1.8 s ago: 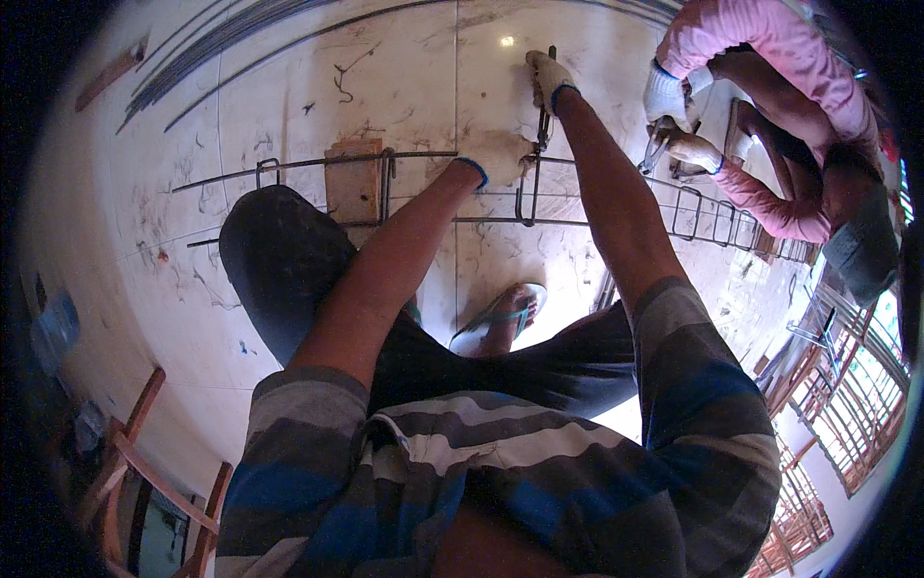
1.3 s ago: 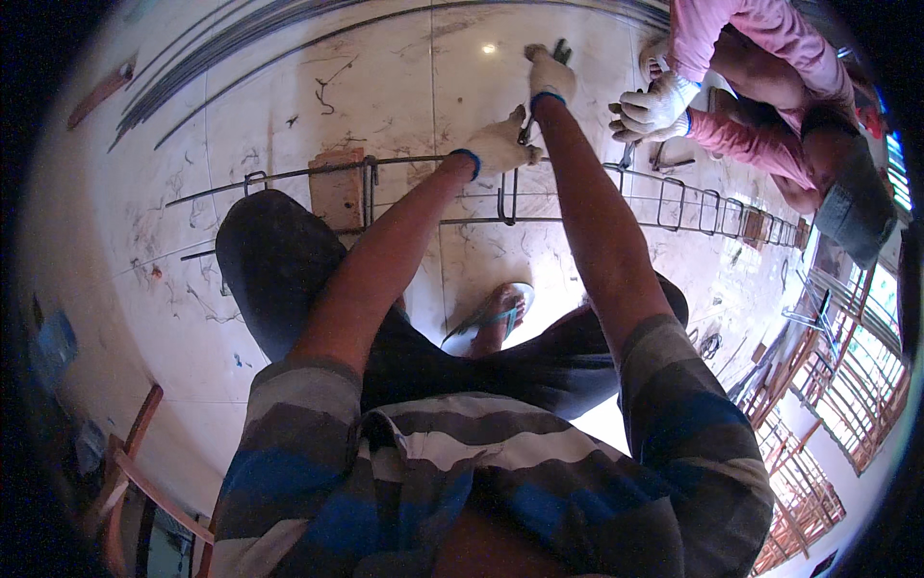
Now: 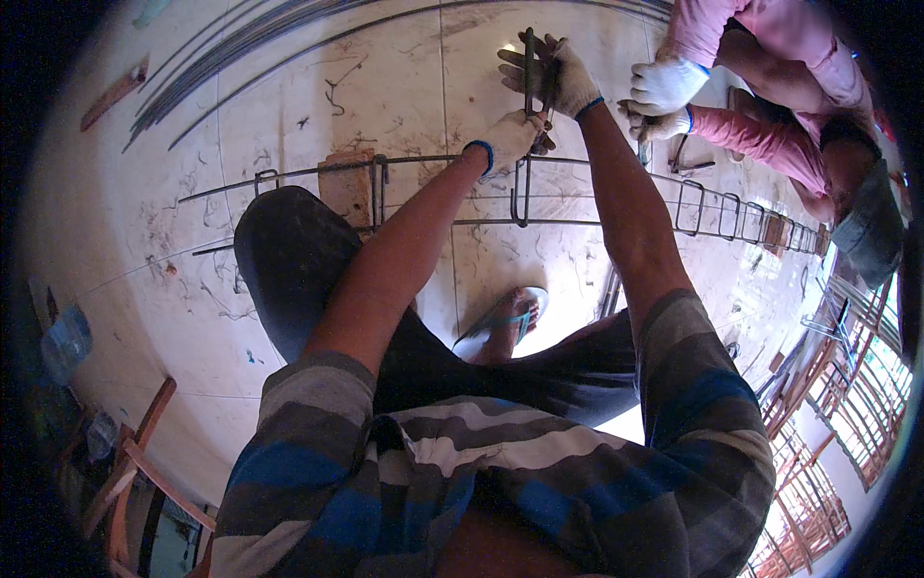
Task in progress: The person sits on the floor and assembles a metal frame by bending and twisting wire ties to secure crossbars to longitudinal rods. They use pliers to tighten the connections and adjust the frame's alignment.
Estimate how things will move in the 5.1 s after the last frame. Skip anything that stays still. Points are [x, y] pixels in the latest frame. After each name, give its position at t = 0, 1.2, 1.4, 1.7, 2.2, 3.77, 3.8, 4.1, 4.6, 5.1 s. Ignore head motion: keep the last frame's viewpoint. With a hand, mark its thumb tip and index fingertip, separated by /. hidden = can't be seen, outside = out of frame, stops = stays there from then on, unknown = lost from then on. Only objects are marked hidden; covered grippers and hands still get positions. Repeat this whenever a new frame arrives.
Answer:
green-handled pliers: [537, 90] [535, 110] [531, 112] [534, 102] [526, 83] [551, 102] [552, 101] [552, 100] [552, 98] [540, 102]
left hand: [539, 120]/[545, 128] [512, 126]/[511, 125] [509, 133]/[511, 124] [535, 134]/[519, 111] [549, 98]/[541, 107] [565, 118]/[570, 114] [565, 118]/[568, 110] [582, 112]/[558, 78] [571, 121]/[563, 118] [550, 117]/[548, 105]
right hand: [563, 34]/[518, 36] [531, 41]/[527, 55] [518, 47]/[521, 61] [524, 41]/[523, 56] [507, 39]/[525, 50] [594, 7]/[525, 28] [595, 7]/[536, 28] [615, 35]/[582, 41] [598, 17]/[535, 21] [606, 47]/[567, 56]

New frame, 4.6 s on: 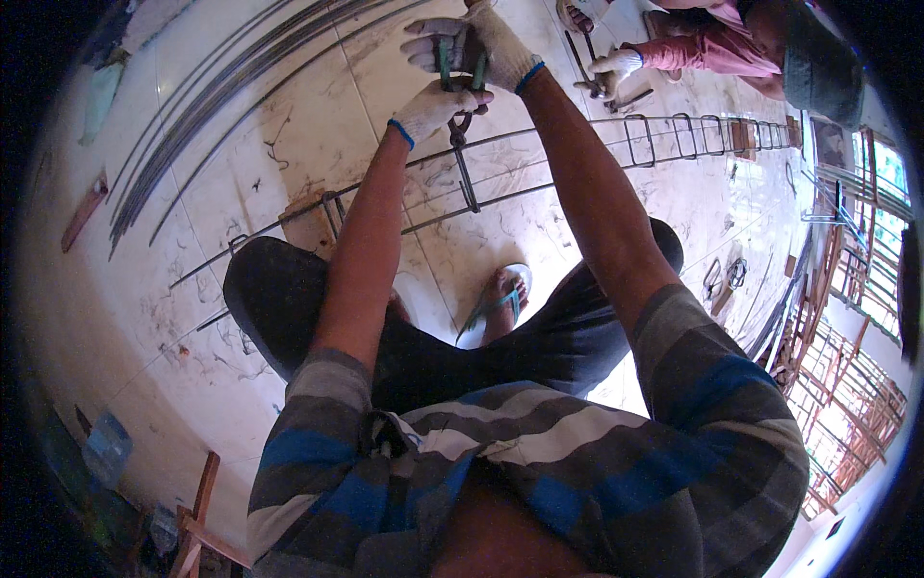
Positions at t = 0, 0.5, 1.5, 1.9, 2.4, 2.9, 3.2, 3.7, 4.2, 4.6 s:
green-handled pliers: [461, 87] [449, 94] [462, 83] [465, 82] [468, 81] [438, 88] [430, 82] [419, 130] [389, 159] [380, 166]
left hand: [487, 100]/[482, 100] [469, 104]/[466, 94] [479, 102]/[477, 98] [478, 115]/[472, 95] [484, 121]/[482, 94] [462, 104]/[462, 85] [449, 107]/[453, 85] [434, 131]/[442, 122] [359, 144]/[412, 137] [372, 161]/[391, 143]
right hand: outside/[419, 25] [481, 22]/[454, 44] [489, 21]/[459, 35] [485, 37]/[485, 38] [492, 26]/[452, 42] [491, 37]/[469, 49] [460, 31]/[430, 54] [476, 74]/[467, 67] [428, 245]/[435, 176] [417, 243]/[422, 192]

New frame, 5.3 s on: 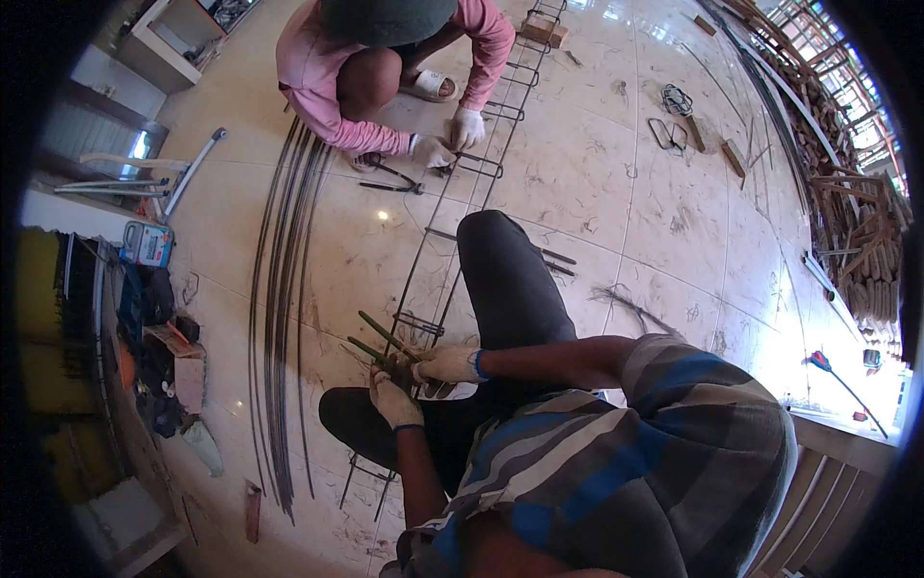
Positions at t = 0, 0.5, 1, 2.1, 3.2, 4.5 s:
green-handled pliers: [387, 355] [414, 339] [497, 322] [593, 320] hidden hidden
thin tie wire: hidden hidden [346, 360] hidden [434, 365] [419, 369]
left hand: [383, 372]/[379, 360] [405, 363]/[408, 355] [361, 362]/[368, 361] [380, 351]/[385, 328] [387, 383]/[388, 357] [381, 372]/[379, 345]
right hand: [415, 370]/[418, 380] [436, 358]/[421, 347] [531, 330]/[500, 321] [604, 331]/[607, 332] [469, 370]/[461, 374] [455, 364]/[451, 387]

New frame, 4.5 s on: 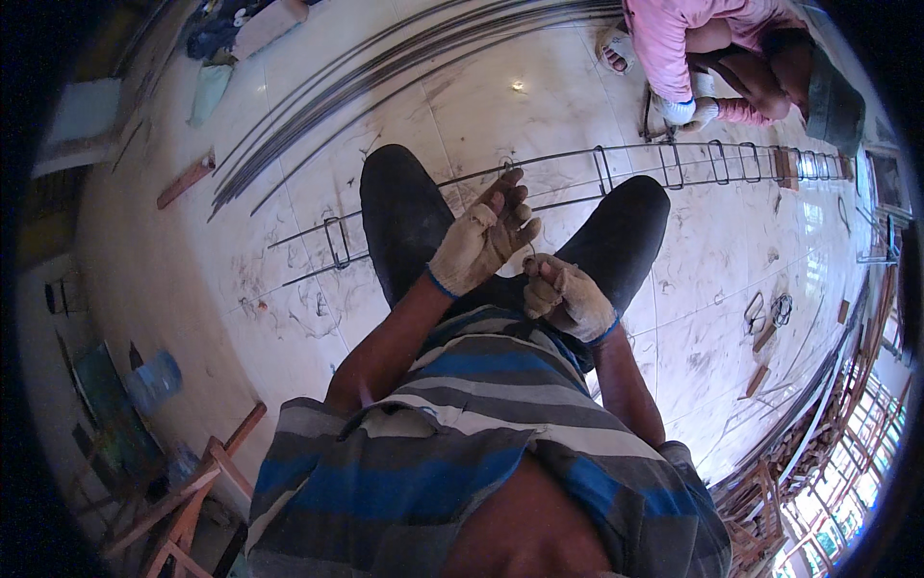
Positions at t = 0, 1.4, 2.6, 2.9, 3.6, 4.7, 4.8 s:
thin tie wire: [523, 231] [516, 181] [485, 281] [490, 311] [499, 326] hidden hidden
left hand: [492, 195]/[515, 177] [521, 206]/[530, 191] [438, 274]/[448, 270] [418, 296]/[442, 298] [450, 285]/[469, 282] [328, 142]/[332, 143] [330, 152]/[335, 154]
right hand: [554, 263]/[525, 271] [540, 297]/[510, 283] [571, 282]/[543, 269] [563, 286]/[546, 276] [528, 283]/[497, 274] [508, 265]/[507, 248] [503, 264]/[502, 250]

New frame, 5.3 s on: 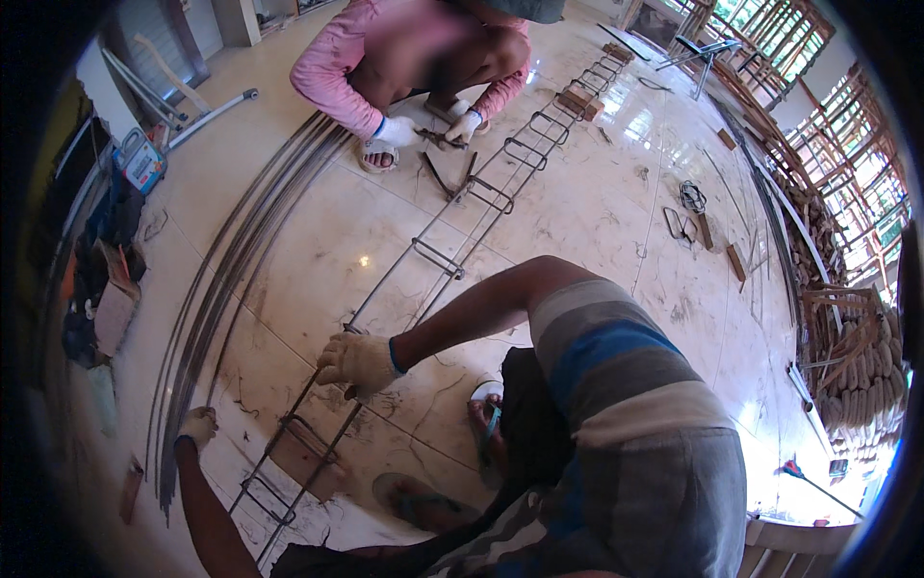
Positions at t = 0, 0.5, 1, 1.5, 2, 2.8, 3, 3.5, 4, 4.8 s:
rebar frame with stirrups: [436, 259] [434, 260] [436, 258] [436, 260] [436, 259] [415, 280] [402, 294] [378, 289] [352, 358] [459, 266]
left hand: [209, 414]/[215, 412] [204, 423]/[206, 426] [200, 424]/[202, 427] [197, 426]/[201, 428] [196, 431]/[200, 435] [265, 414]/[262, 397] [345, 432]/[339, 404] [353, 411]/[354, 387] [264, 400]/[264, 395] [287, 432]/[292, 430]
right hand: [354, 400]/[324, 384] [380, 399]/[340, 388] [381, 394]/[360, 387] [380, 389]/[372, 381] [381, 390]/[373, 379] [384, 334]/[379, 323] [427, 323]/[422, 318] [439, 364]/[447, 364] [359, 325]/[337, 307] [393, 370]/[362, 357]

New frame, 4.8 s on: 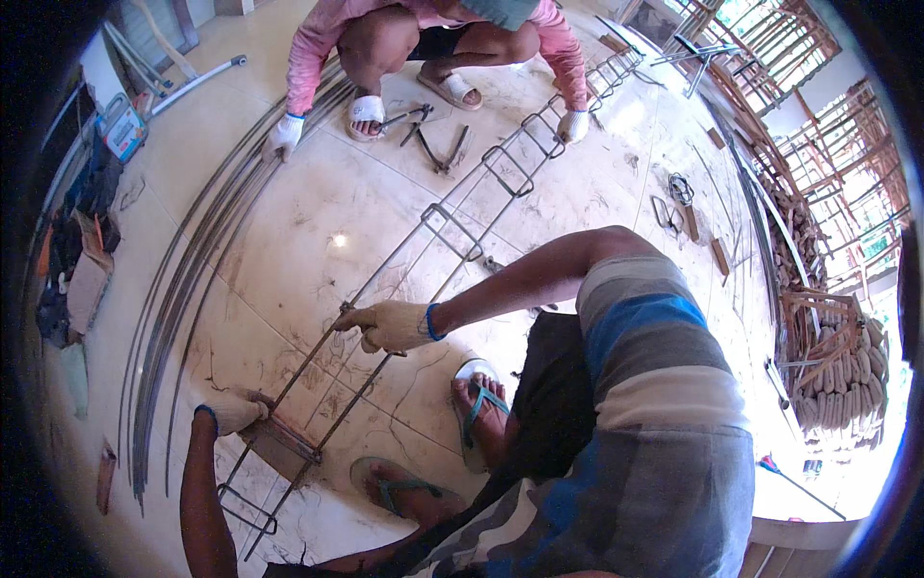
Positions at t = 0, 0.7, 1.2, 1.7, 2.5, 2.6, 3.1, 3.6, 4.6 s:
left hand: [260, 411]/[265, 408] [265, 420]/[270, 421] [263, 416]/[265, 416] [264, 416]/[263, 415] [299, 385]/[303, 380] [301, 382]/[304, 379] [293, 388]/[299, 384] [309, 400]/[317, 399] [321, 411]/[328, 409]
right hand: [375, 343]/[341, 328] [424, 214]/[418, 211] [532, 176]/[531, 188] [543, 178]/[519, 188] [536, 164]/[530, 173] [536, 165]/[531, 174] [545, 143]/[544, 153] [545, 138]/[544, 145] [546, 133]/[544, 141]

